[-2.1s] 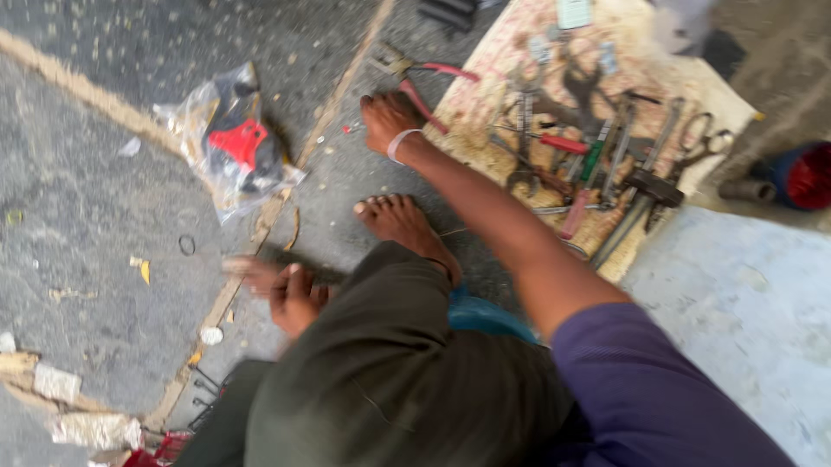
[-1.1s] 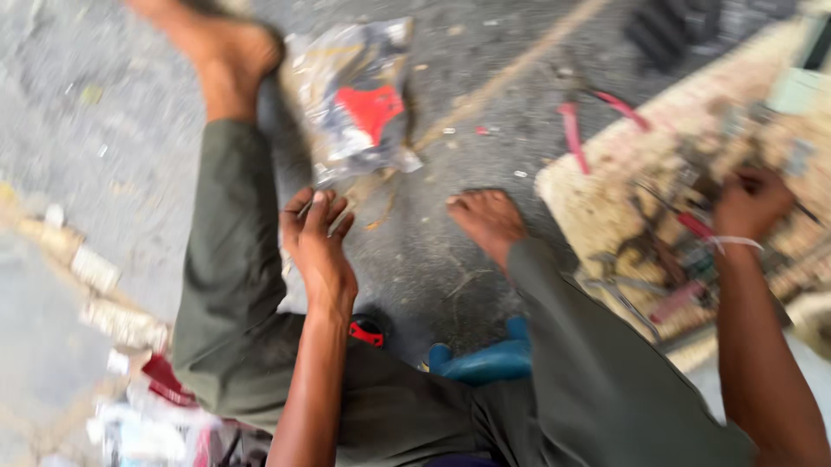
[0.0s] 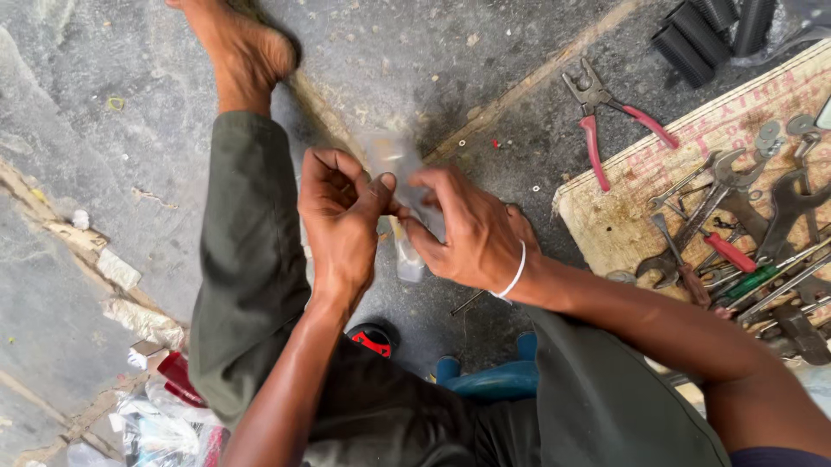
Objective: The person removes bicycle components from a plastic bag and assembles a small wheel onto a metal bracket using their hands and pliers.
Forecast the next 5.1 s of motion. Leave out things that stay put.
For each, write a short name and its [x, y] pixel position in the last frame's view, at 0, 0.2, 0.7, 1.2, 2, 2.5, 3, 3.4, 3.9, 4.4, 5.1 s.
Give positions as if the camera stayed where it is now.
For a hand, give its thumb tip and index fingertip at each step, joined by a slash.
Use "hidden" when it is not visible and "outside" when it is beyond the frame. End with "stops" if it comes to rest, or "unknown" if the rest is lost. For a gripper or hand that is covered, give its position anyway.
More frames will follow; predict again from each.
clear plastic bag with yellow print: [399, 195] [425, 150] [449, 139] [456, 140] [457, 150] [448, 166] [443, 169] [446, 171] [450, 166] [459, 144] [471, 139]
left hand: [384, 169]/[356, 171] [387, 143]/[365, 135] [452, 186]/[440, 153] [450, 186]/[434, 151] [454, 176]/[435, 168] [440, 166]/[442, 181] [466, 188]/[459, 197] [475, 193]/[461, 203] [477, 193]/[467, 206] [467, 221]/[459, 185] [491, 230]/[498, 197]
right hand: [395, 228]/[408, 171] [427, 192]/[447, 153] [495, 139]/[510, 138] [492, 133]/[492, 141] [491, 170]/[507, 170] [478, 199]/[488, 200] [483, 203]/[498, 203] [482, 203]/[479, 197] [494, 196]/[493, 198] [502, 175]/[499, 169] [490, 164]/[492, 152]

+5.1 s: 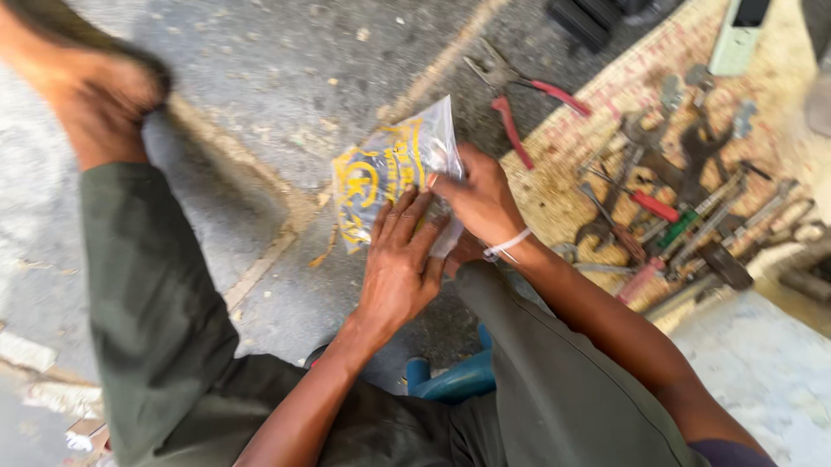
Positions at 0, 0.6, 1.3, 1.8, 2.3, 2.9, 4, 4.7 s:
clear plastic bag with yellow print: [395, 171] [406, 190] [392, 196] [344, 147] [379, 127] [376, 147] [403, 125] [371, 140]
left hand: [442, 247]/[442, 213] [395, 159]/[397, 141] [391, 158]/[406, 134] [339, 212]/[326, 189] [373, 209]/[359, 213] [357, 201]/[339, 207] [369, 178]/[355, 185] [311, 161]/[325, 152]
right hand: [430, 178]/[431, 164] [426, 180]/[419, 167] [433, 206]/[427, 197] [434, 196]/[436, 187] [395, 167]/[397, 152] [398, 113]/[388, 86] unknown

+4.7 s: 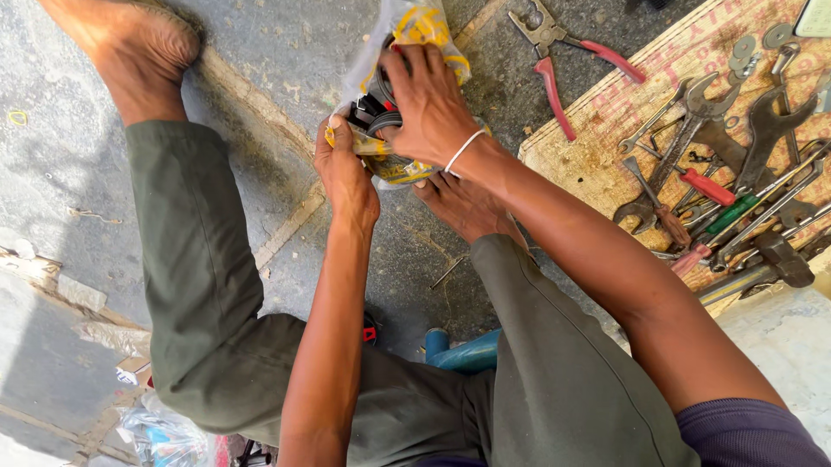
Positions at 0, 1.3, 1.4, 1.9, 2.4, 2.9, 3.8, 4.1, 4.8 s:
clear plastic bag with yellow print: [396, 97] [353, 138] [336, 146] [346, 119] [329, 118] [304, 160] [396, 218] [331, 180] [407, 180]
black plastic training wheel: [386, 119] [420, 148] [435, 128] [485, 46] stops
black plastic training wheel: hidden [389, 127] [399, 121] [465, 125] stops
red three-pronged hub cap: hidden [376, 127] [392, 127] [477, 125] stops
left hand: [334, 119]/[349, 109] [281, 168]/[288, 176] [262, 173]/[271, 181] [298, 170]/[304, 162] [331, 173]/[329, 179] [298, 202]/[290, 186] [350, 245]/[345, 207] [308, 216]/[322, 203] [330, 210]/[337, 186]
right hand: [386, 132]/[382, 61] [419, 122]/[403, 106] [437, 102]/[419, 95] [464, 96]/[481, 71] [364, 83]/[367, 75] [407, 100]/[392, 66] [424, 230]/[423, 218] [470, 201]/[470, 196] [511, 148]/[515, 112]

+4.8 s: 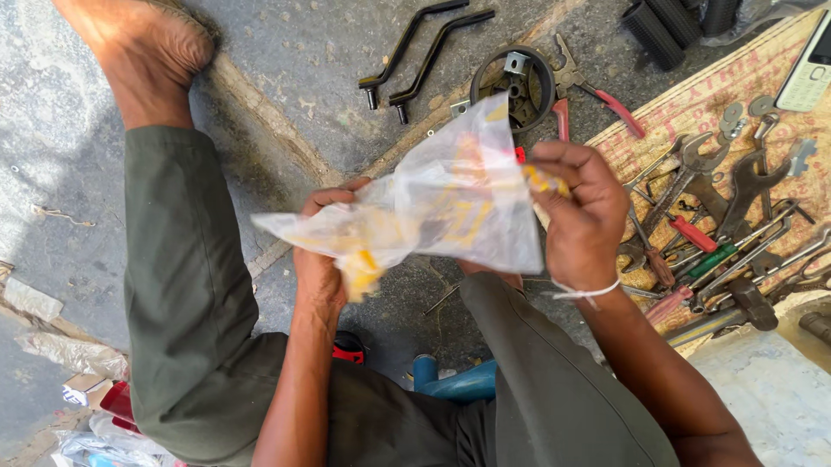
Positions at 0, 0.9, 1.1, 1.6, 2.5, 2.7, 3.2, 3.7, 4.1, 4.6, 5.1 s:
black plastic training wheel: [513, 88] [513, 88] [526, 86] [547, 97] [479, 167] stops
black plastic training wheel: [500, 156] [500, 156] [500, 156] [444, 170] [366, 152] [385, 151] [405, 159] stops
red three-pronged hub cap: [500, 158] [500, 158] [500, 158] [445, 170] [350, 134] [345, 152] [355, 164] stops
small clear hardware packet: hidden hidden hidden hidden [504, 95] [510, 99] [467, 184] [445, 207] [449, 206] [457, 202] [453, 209]
square metal plate with hole: [515, 62] [515, 62] [531, 61] [503, 104] [471, 155] stops
left hand: [344, 223]/[350, 199] [67, 208]/[56, 194] [335, 212]/[323, 186] [457, 187]/[413, 136] [329, 158]/[331, 162] [327, 160]/[312, 157] [449, 171]/[483, 167] [428, 212]/[426, 213] [454, 205]/[452, 193] [462, 212]/[451, 198] [468, 217]/[452, 203]
right hand: [532, 180]/[538, 146] [560, 133]/[576, 110] [488, 113]/[545, 44] [502, 118]/[526, 55] [516, 109]/[524, 85] [518, 114]/[524, 107] [477, 187]/[470, 192] [478, 204]/[469, 188] [470, 218]/[473, 185] [485, 210]/[486, 173] [487, 212]/[487, 169]

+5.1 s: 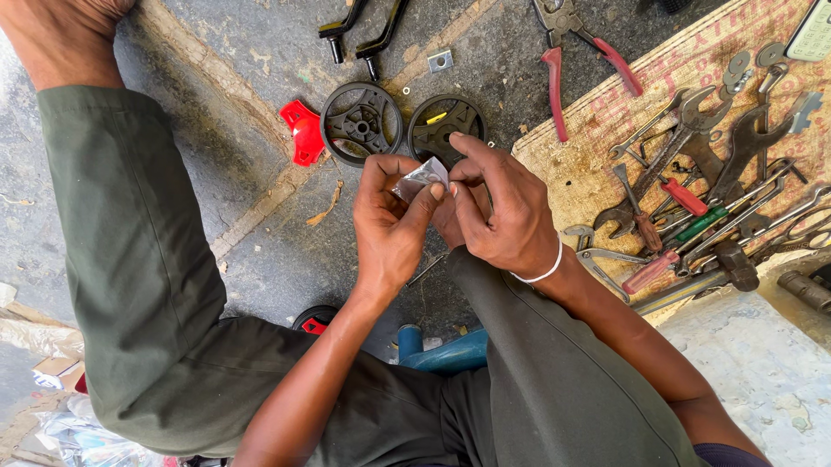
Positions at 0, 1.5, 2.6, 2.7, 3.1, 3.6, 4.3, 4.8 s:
black plastic training wheel: [445, 130] [445, 130] [445, 130] [445, 130] [445, 130] [445, 130] [445, 130] [463, 151]
small clear hardware packet: [421, 180] [431, 178] [452, 181] [451, 177] [451, 173] [430, 203] [318, 190] [243, 181]
small metal washer: hidden hidden hidden hidden [455, 173] [456, 168] [495, 125] [524, 92]
square metal plate with hole: [436, 117] [436, 117] [436, 117] [436, 117] [436, 117] [436, 117] [436, 117] [450, 126]
left hand: [438, 187]/[419, 173] [434, 196]/[414, 175] [453, 186]/[452, 186] [453, 188]/[448, 176] [423, 170]/[423, 182] [439, 183]/[426, 178] [295, 144]/[246, 112] [446, 206]/[418, 133]
right hand: [459, 182]/[457, 133] [557, 112]/[546, 86] [473, 171]/[469, 167] [471, 168]/[468, 155] [464, 162]/[455, 170] [474, 118]/[427, 144] [513, 83]/[506, 60] [486, 136]/[491, 130]

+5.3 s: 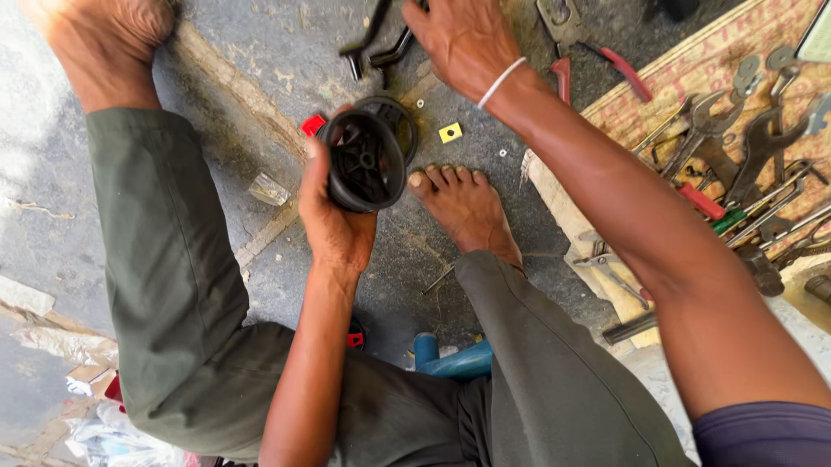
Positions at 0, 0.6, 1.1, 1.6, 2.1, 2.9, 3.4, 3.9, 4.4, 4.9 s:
black plastic training wheel: [362, 160] [368, 169] [365, 174] [369, 167] [453, 88] [436, 152] [453, 168] [455, 172] stops
bent black metal bracket: [417, 102] [416, 172] [411, 179] [424, 197] [482, 197] [417, 228] [426, 219] [427, 222] hidden hidden
small metal washer: [523, 108] [523, 108] [523, 108] [523, 108] [523, 108] [487, 147] [469, 167] [466, 174] [471, 181] [468, 191]
left hand: [312, 147]/[348, 112] [317, 156]/[353, 120] [323, 153]/[353, 128] [365, 155]/[354, 121] [391, 175]/[402, 150] [438, 190]/[436, 176] [465, 205]/[443, 194] [466, 212]/[441, 201] [465, 225]/[441, 196] [453, 225]/[435, 181]

